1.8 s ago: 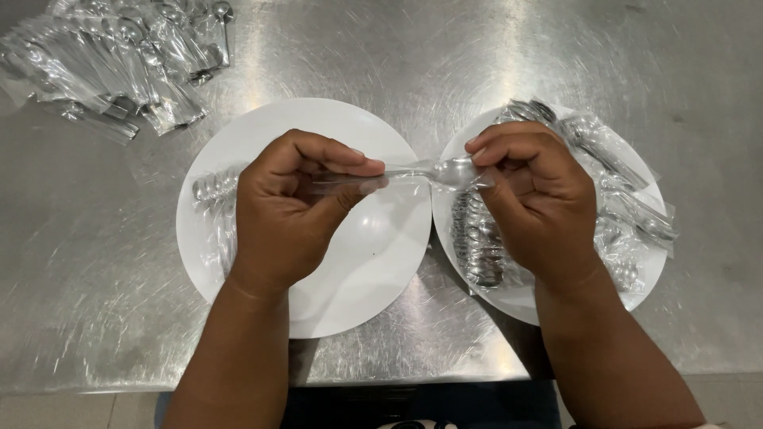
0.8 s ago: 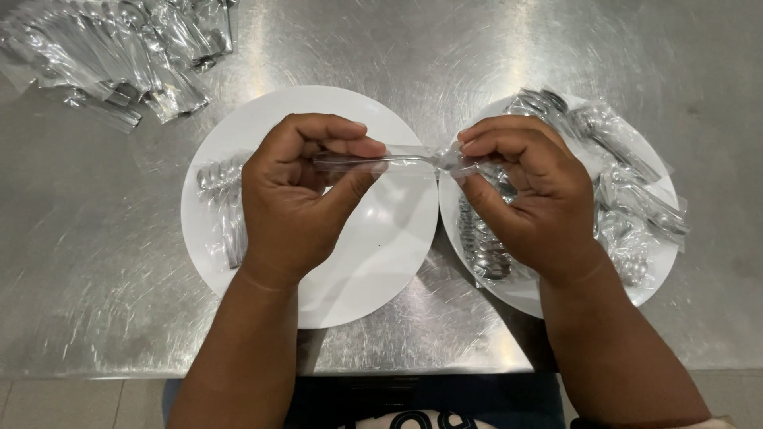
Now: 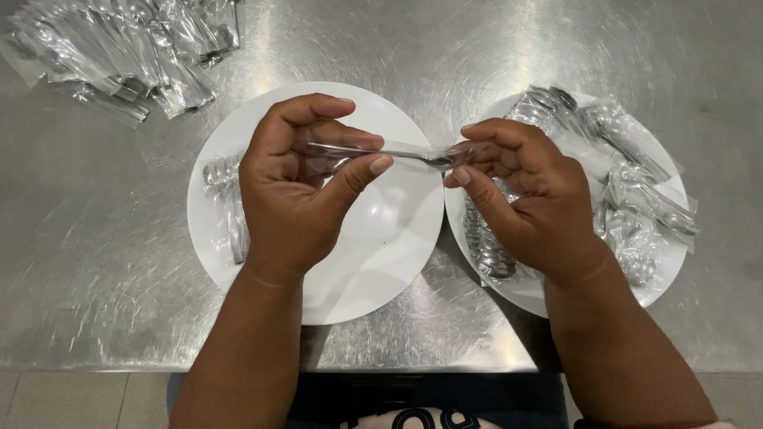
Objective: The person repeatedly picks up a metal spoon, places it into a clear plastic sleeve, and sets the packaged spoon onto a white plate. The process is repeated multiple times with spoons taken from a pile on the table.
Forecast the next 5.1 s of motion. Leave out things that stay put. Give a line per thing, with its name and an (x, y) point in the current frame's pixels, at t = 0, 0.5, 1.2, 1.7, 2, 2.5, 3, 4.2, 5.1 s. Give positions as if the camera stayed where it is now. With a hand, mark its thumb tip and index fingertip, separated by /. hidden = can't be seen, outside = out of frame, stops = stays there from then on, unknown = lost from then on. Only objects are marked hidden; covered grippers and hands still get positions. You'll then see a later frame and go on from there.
metal spoon in clear plastic sleeve: (396, 153) (401, 152) (441, 207) (429, 164) (440, 162) (444, 193) (311, 178) (301, 194) (293, 214)
left hand: (387, 159)/(344, 112) (388, 164)/(360, 160) (440, 227)/(437, 186) (413, 173)/(436, 171) (457, 203)/(438, 165) (447, 206)/(441, 185) (302, 174)/(309, 164) (287, 169)/(270, 142) (281, 171)/(261, 132)
right hand: (459, 173)/(467, 135) (475, 155)/(476, 152) (511, 149)/(478, 152) (485, 152)/(477, 136) (494, 150)/(487, 147) (482, 159)/(469, 162) (468, 159)/(466, 133) (460, 169)/(465, 144) (458, 173)/(463, 153)

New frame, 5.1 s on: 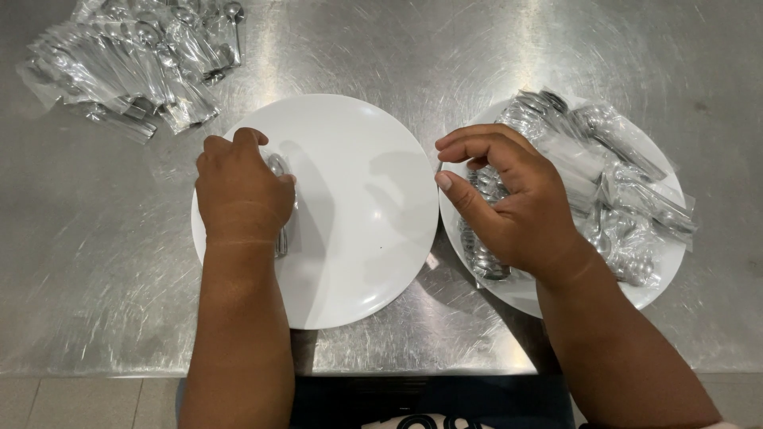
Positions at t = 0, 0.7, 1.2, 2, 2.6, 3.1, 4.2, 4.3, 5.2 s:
metal spoon in clear plastic sleeve: (285, 220) (284, 204) stops
metal spoon in clear plastic sleeve: hidden hidden hidden (526, 230) (526, 229) (526, 219) (450, 219) (448, 225) (430, 197)
left hand: (279, 180)/(259, 144) (292, 177)/(262, 135) (303, 164)/(266, 119) (309, 166)/(280, 127) (314, 171)/(288, 131) (322, 175)/(295, 136) (445, 269)/(460, 244) (434, 273)/(468, 237) (427, 220)/(415, 201)
right hand: (441, 177)/(444, 157) (468, 158)/(465, 150) (498, 221)/(501, 188) (497, 247)/(498, 230) (498, 249)/(474, 207) (505, 219)/(474, 196) (483, 169)/(496, 134) (478, 171)/(490, 135) (513, 139)/(493, 106)

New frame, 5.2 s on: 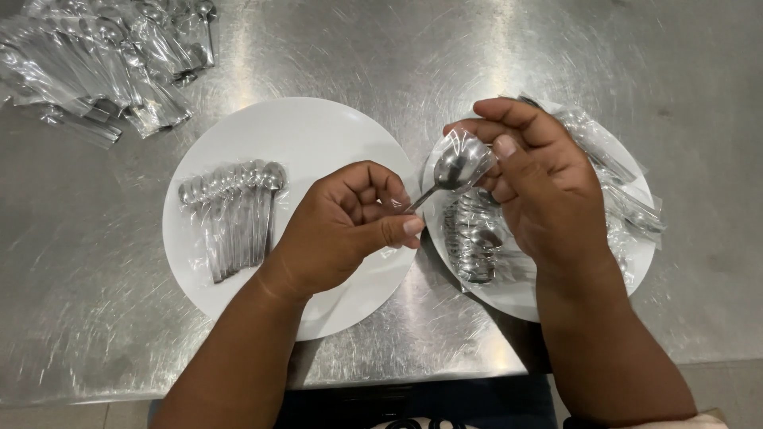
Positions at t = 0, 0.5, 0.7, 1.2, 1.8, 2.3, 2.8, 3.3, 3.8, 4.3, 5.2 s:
metal spoon in clear plastic sleeve: (420, 201) (424, 207) (426, 210) (377, 190) (357, 180) (363, 169) (383, 193) (393, 203) (385, 218) (393, 211) (435, 162)
left hand: (417, 225)/(405, 206) (430, 229)/(417, 208) (432, 232)/(422, 228) (359, 163)/(370, 168) (375, 179)/(381, 152) (356, 162)/(369, 168) (385, 189)/(367, 208) (391, 187)/(391, 158) (383, 180)/(360, 119) (396, 211)/(385, 135) (413, 219)/(429, 228)
right hand: (502, 143)/(480, 110) (467, 164)/(476, 140) (466, 168)/(474, 146) (400, 264)/(405, 265) (398, 233)/(399, 240) (414, 213)/(410, 223) (433, 209)/(423, 152) (403, 229)/(400, 198) (396, 243)/(394, 219) (394, 227)/(393, 199) (471, 186)/(444, 155)

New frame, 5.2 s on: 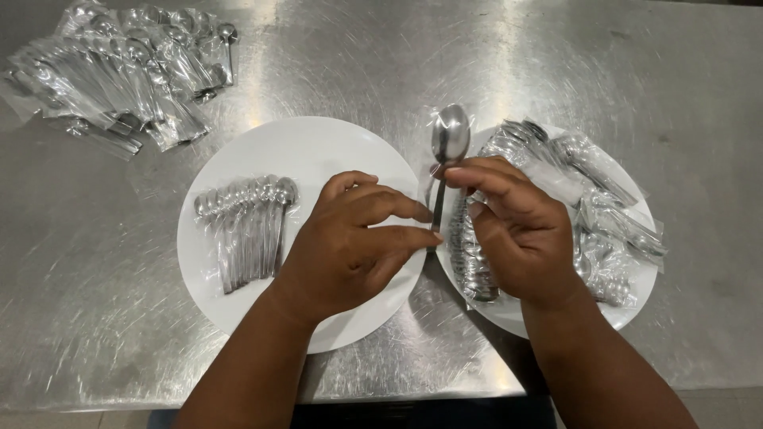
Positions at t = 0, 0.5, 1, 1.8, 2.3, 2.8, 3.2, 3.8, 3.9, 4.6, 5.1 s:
metal spoon in clear plastic sleeve: (442, 182) (446, 198) (429, 217) (404, 189) (417, 211) (438, 268) (443, 234) (437, 236) (441, 237) (438, 239) (434, 236)
left hand: (420, 237)/(436, 246) (417, 248)/(448, 247) (408, 254)/(398, 140) (397, 213)/(358, 117) (406, 238)/(383, 131) (431, 303)/(432, 174) (428, 278)/(452, 200) (443, 262)/(428, 267) (442, 268)/(441, 268) (436, 275)/(427, 280) (426, 266)/(421, 267)
right hand: (477, 207)/(451, 176) (453, 195)/(446, 168) (437, 228)/(430, 237) (434, 225)/(401, 205) (460, 187)/(454, 145) (443, 258)/(409, 208) (452, 195)/(461, 172) (459, 185)/(454, 178) (461, 183)/(455, 179) (465, 182)/(454, 170) (464, 179)/(453, 164)

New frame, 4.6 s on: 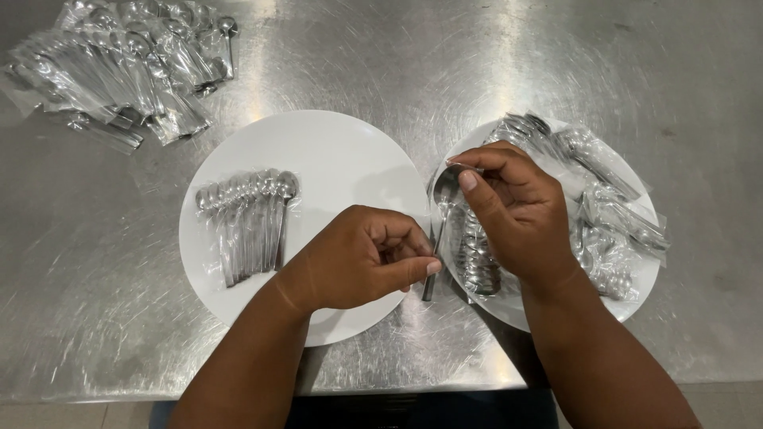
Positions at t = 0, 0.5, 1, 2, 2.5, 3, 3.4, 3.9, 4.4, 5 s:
left hand: (437, 268)/(428, 274) (428, 259)/(422, 260) (423, 260)/(418, 261) (423, 257)/(416, 257) (424, 256)/(414, 258) (424, 260)/(417, 260) (426, 261)/(422, 262) (427, 258)/(428, 253) (426, 260)/(429, 251) (422, 262)/(444, 243)
right hand: (467, 175)/(455, 163) (466, 172)/(454, 157) (464, 172)/(453, 156) (468, 166)/(457, 153) (468, 165)/(460, 153) (469, 168)/(461, 151) (472, 165)/(459, 151) (462, 168)/(451, 143) (457, 174)/(453, 150) (479, 179)/(476, 171)

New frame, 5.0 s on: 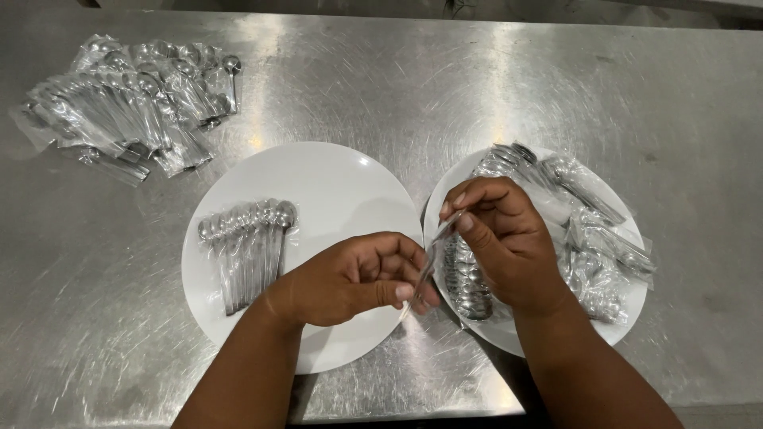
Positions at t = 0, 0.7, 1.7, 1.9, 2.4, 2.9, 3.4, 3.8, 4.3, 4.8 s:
metal spoon in clear plastic sleeve: (432, 255) (425, 240) (423, 243) (422, 245) (402, 213) (413, 223) (423, 242) (422, 250) (428, 260) (423, 269)
left hand: (411, 292)/(433, 272) (410, 272)/(414, 259) (419, 276)/(423, 264) (419, 276)/(423, 267) (383, 234)/(385, 221) (394, 238)/(394, 220) (416, 268)/(412, 225) (416, 278)/(414, 257) (425, 295)/(424, 263) (421, 288)/(426, 261)
right hand: (463, 212)/(460, 205) (472, 190)/(453, 168) (453, 209)/(446, 179) (453, 211)/(444, 181) (441, 216)/(442, 169) (448, 207)/(458, 178) (451, 204)/(460, 178) (465, 192)/(454, 180) (440, 204)/(439, 184) (441, 210)/(428, 203)

